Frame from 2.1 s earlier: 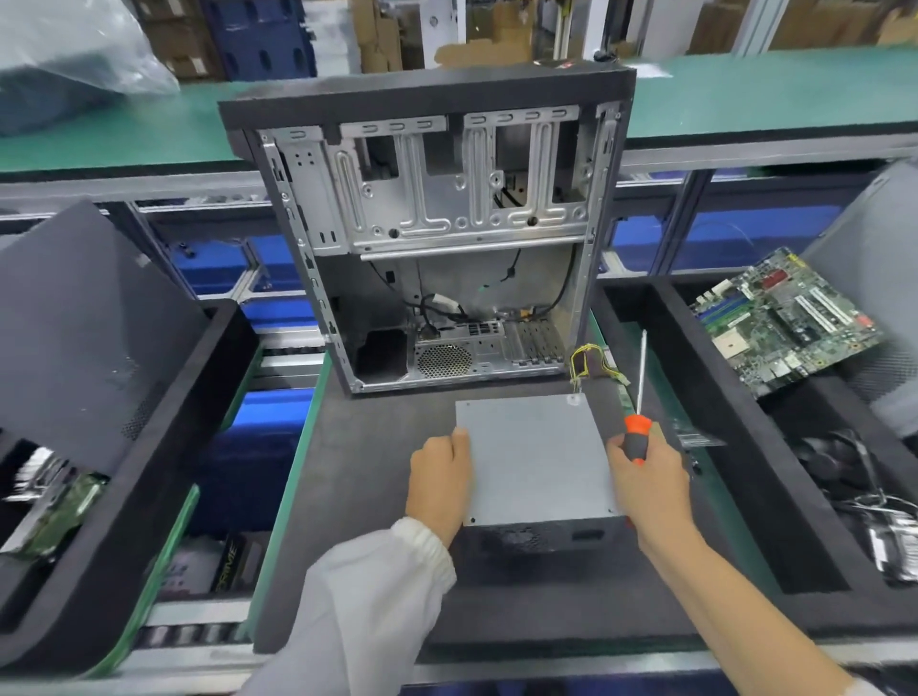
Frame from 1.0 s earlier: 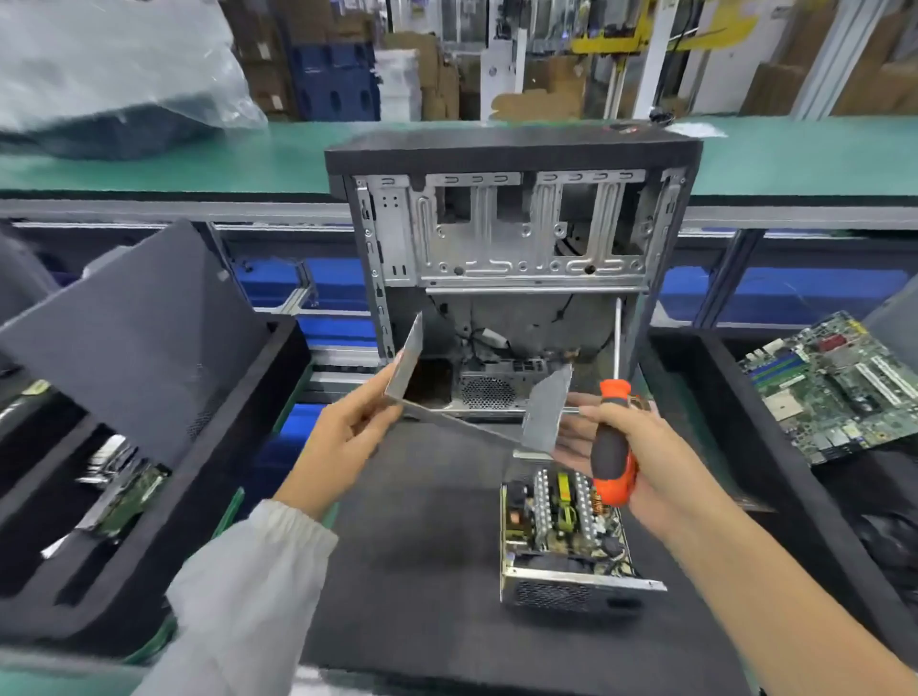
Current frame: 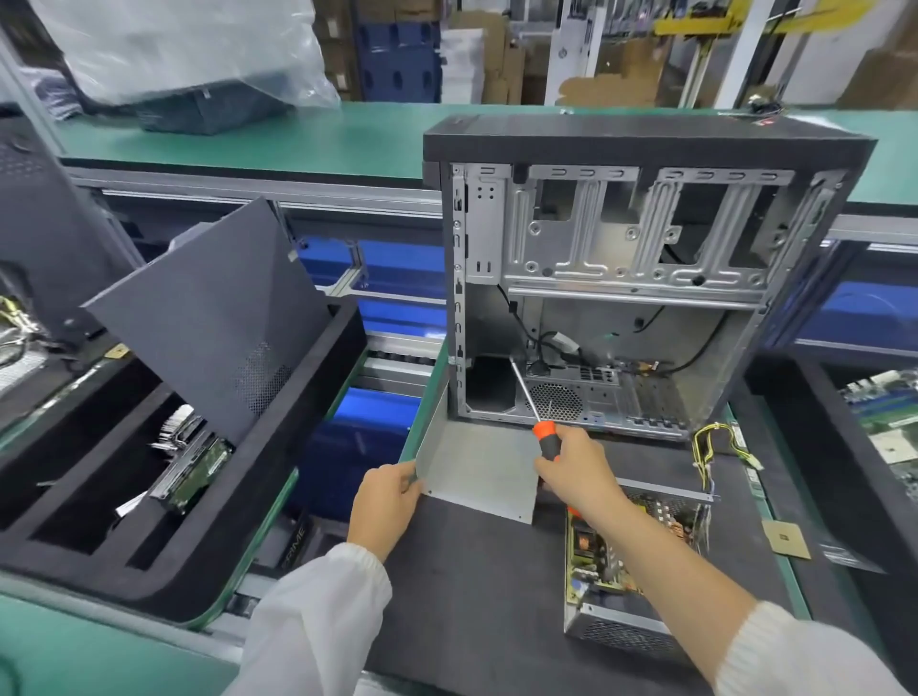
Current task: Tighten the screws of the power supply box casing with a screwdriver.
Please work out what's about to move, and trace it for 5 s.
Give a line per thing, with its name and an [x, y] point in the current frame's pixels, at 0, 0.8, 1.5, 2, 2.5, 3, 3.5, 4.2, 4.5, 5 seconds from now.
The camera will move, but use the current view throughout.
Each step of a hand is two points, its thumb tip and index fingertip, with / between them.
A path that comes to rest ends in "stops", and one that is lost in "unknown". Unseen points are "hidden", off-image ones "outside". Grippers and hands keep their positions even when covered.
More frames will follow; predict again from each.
orange and black screwdriver: [545, 432] [555, 416] [622, 482] [719, 512] [778, 534] [905, 461] [890, 438] [888, 442] [854, 438] [802, 399]
power supply unit with fan grille: [628, 567] [628, 567] [628, 567] [628, 567] [655, 566] [700, 547] [701, 543] [702, 545] [708, 546] [705, 536]
left hand: [421, 480]/[427, 480] [459, 534]/[454, 567] [460, 546]/[488, 541] [516, 538]/[531, 536] [653, 634]/[642, 600] [689, 496]/[692, 500] [686, 483]/[721, 478] [690, 480]/[723, 477] [739, 494]/[741, 482] [737, 458]/[735, 473]
right hand: [543, 464]/[547, 460] [551, 434]/[566, 442] [607, 502]/[622, 511] [719, 543]/[732, 522] [785, 552]/[772, 551] outside [883, 395]/outside [879, 400]/[917, 411] [824, 387]/outside [814, 361]/[752, 366]

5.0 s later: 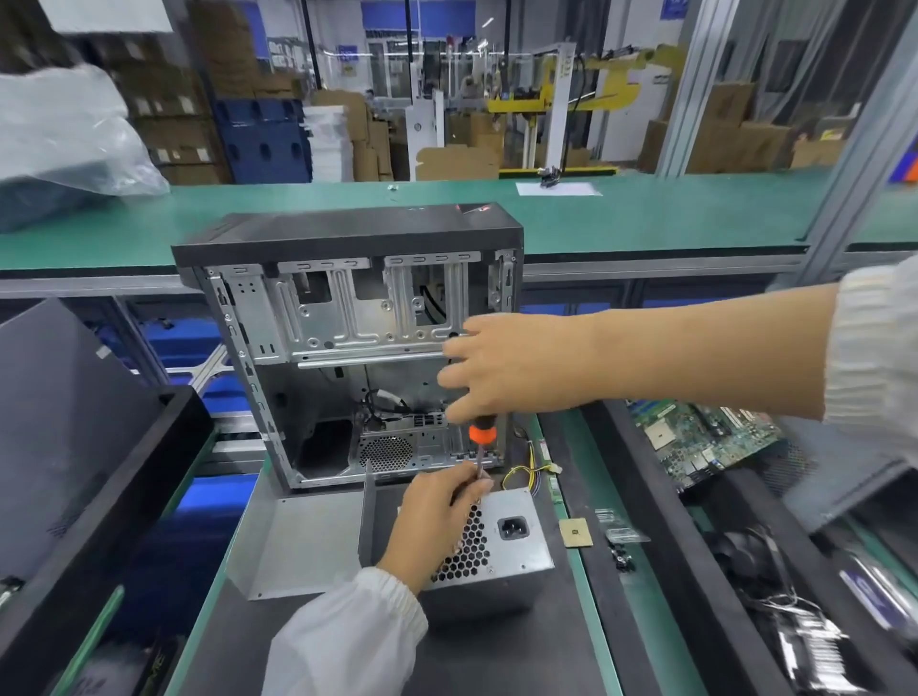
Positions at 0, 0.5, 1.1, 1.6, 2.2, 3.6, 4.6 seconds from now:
orange and black screwdriver: [483, 426] [484, 418] [481, 430] [474, 438] [468, 425] [429, 424] [411, 437]
left hand: [487, 478]/[489, 491] [483, 476]/[498, 478] [476, 479]/[494, 474] [475, 472]/[495, 469] [475, 470]/[489, 457] [396, 497]/[418, 511] [403, 505]/[418, 528]
right hand: [485, 396]/[449, 406] [475, 400]/[477, 376] [490, 410]/[465, 406] [472, 425]/[445, 408] [468, 390]/[438, 401] [406, 393]/[438, 377] [385, 398]/[429, 383]

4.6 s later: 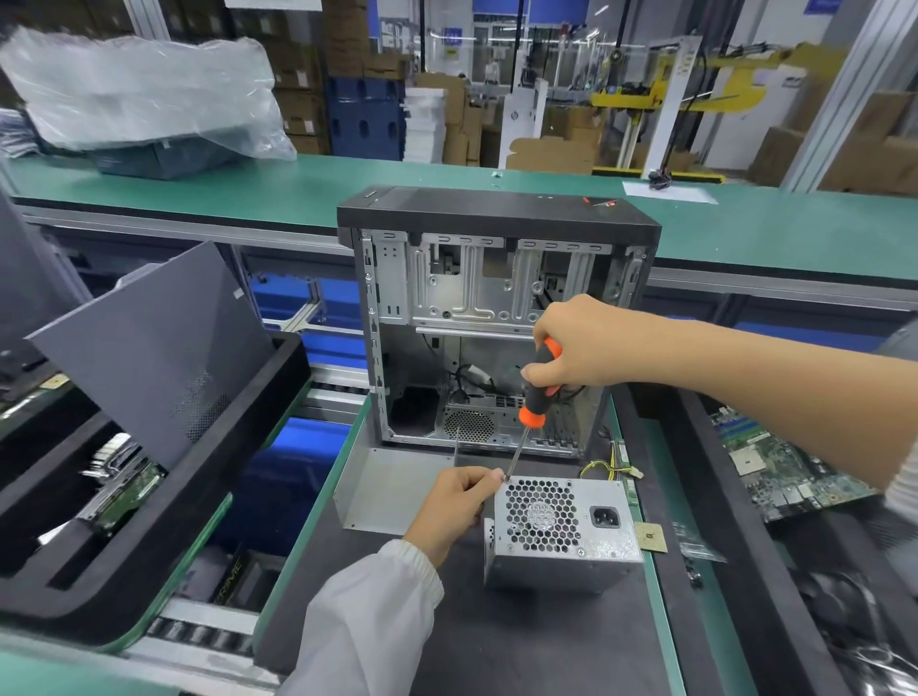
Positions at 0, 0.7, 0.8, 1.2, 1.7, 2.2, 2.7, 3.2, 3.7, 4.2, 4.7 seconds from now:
orange and black screwdriver: [535, 408] [513, 411] [513, 412] [525, 403] [512, 411] [518, 410] [511, 410] [515, 411] [510, 406] [520, 406] [527, 403]
left hand: [499, 471]/[509, 496] [497, 472]/[505, 495] [498, 473]/[504, 497] [514, 457]/[523, 454] [516, 459]/[515, 459] [515, 450]/[510, 464] [500, 467]/[499, 491] [503, 470]/[497, 502] [502, 469]/[484, 494] [500, 470]/[515, 476] [510, 481]/[517, 473]
right hand: [515, 368]/[559, 361] [522, 398]/[499, 393] [528, 398]/[499, 401] [478, 368]/[524, 342] [495, 398]/[491, 364] [468, 373]/[525, 348] [488, 391]/[497, 375] [446, 331]/[515, 349] [496, 412]/[482, 370] [523, 399]/[506, 367] [539, 371]/[512, 365]

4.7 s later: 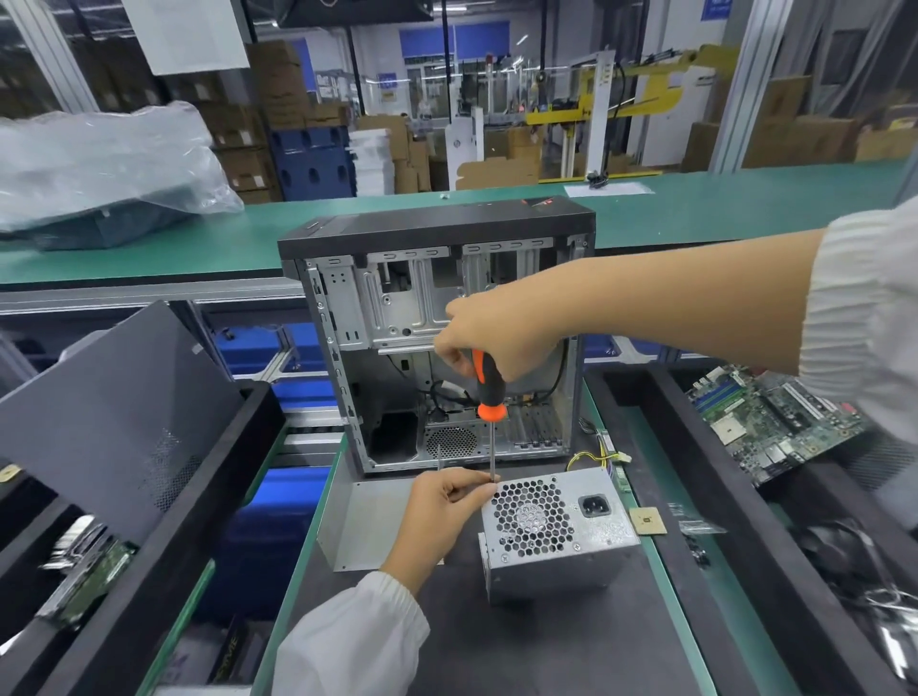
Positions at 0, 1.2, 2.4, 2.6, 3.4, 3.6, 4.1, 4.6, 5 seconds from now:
orange and black screwdriver: [492, 400] [525, 473] [538, 482] [524, 487] [515, 494] [514, 499] [520, 506] [510, 523] [513, 522]
left hand: [494, 487]/[499, 477] [499, 527]/[453, 557] [499, 529]/[482, 577] [499, 528]/[486, 568] [499, 530]/[450, 565] [498, 529]/[451, 557] [503, 531]/[466, 555] [501, 531]/[458, 562] [490, 549]/[497, 524]
right hand: [498, 366]/[472, 365] [522, 455]/[526, 459] [528, 459]/[570, 453] [498, 460]/[553, 448] [521, 447]/[519, 442] [509, 449]/[491, 438] [534, 475]/[531, 462] [532, 479]/[511, 459] [544, 482]/[540, 481]

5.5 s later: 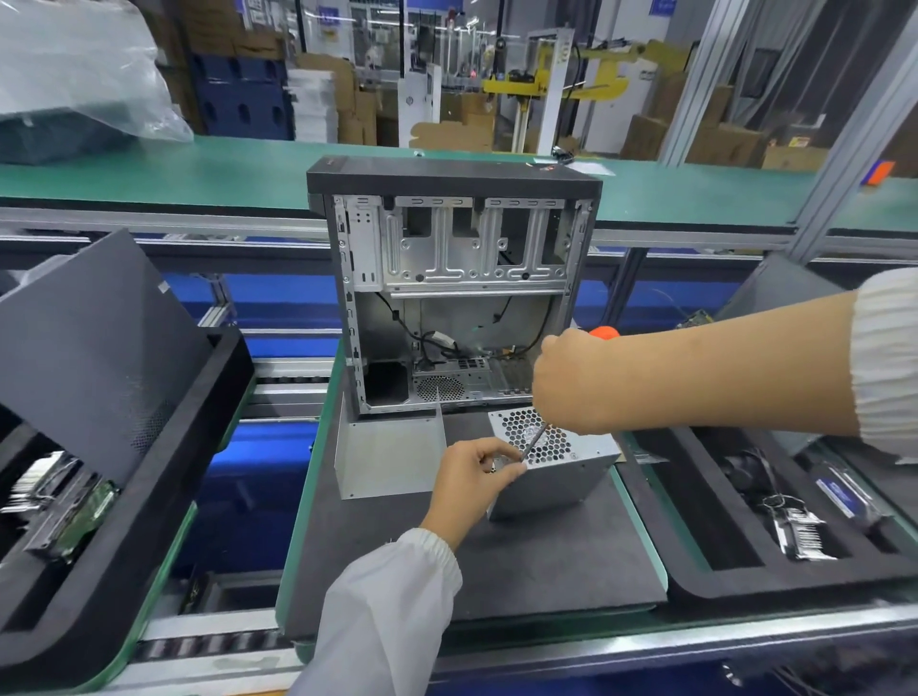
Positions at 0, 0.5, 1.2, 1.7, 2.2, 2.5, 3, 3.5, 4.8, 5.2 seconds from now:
orange and black screwdriver: [544, 426] [547, 425] [643, 414] [632, 416] [603, 400] [604, 395] [607, 387] [618, 386] stops
left hand: [526, 460]/[525, 458] [525, 461]/[521, 462] [534, 419]/[542, 423] [567, 412]/[580, 439] [564, 432]/[583, 433] [581, 436]/[590, 436] [596, 434]/[583, 442] [593, 430]/[601, 429] [595, 432]/[596, 434] [587, 456]/[578, 450]
right hand: [576, 396]/[564, 396] [578, 405]/[571, 406] [651, 403]/[668, 398] [643, 411]/[648, 398] [605, 374]/[613, 364] [587, 377]/[604, 386] [613, 364]/[579, 338] [586, 345]/[648, 337] [573, 365]/[622, 338] [650, 350]/[629, 343]

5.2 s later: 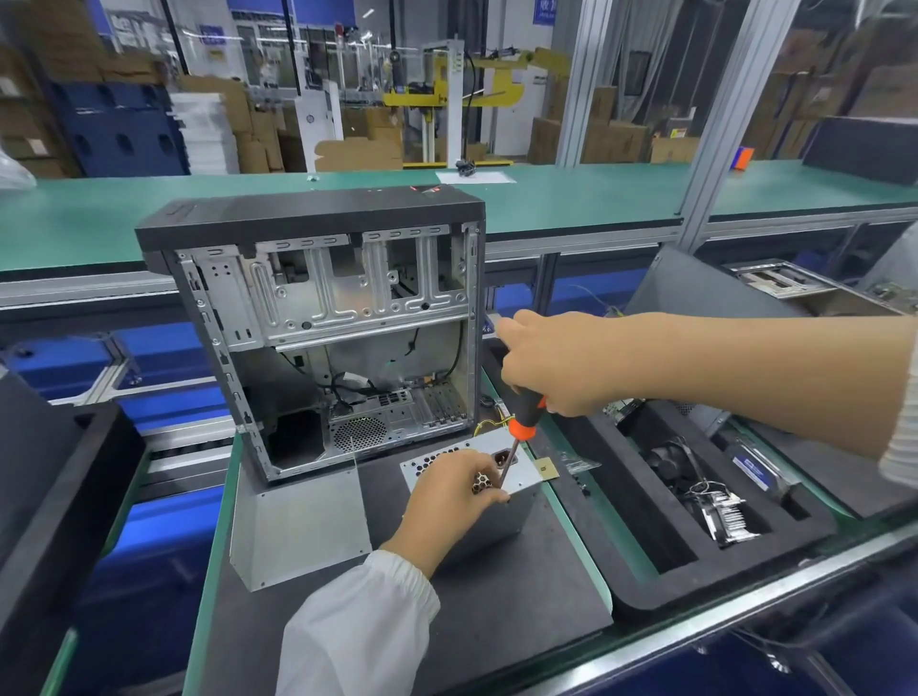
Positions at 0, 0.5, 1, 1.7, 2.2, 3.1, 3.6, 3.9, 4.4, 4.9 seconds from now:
orange and black screwdriver: [525, 419] [544, 385] [480, 410] [397, 446] [398, 444] [399, 442] [501, 353] [557, 356] [542, 378] [531, 390]
bunch of small silver screws: hidden hidden [356, 507] [304, 634] stops
left hand: [511, 494]/[499, 490] [502, 471]/[489, 472] [347, 485]/[349, 497] [230, 595]/[303, 592] [222, 596]/[295, 567] [265, 600]/[292, 602] [426, 438]/[430, 425] [490, 420]/[476, 446] [489, 426]/[466, 449] [494, 431]/[468, 451]
right hand: [548, 381]/[528, 374] [570, 363]/[557, 362] [498, 409]/[508, 408] [418, 463]/[416, 459] [416, 459]/[416, 456] [416, 459]/[415, 454] [522, 339]/[533, 336] [556, 310]/[571, 327] [528, 343]/[543, 349] [521, 355]/[531, 355]

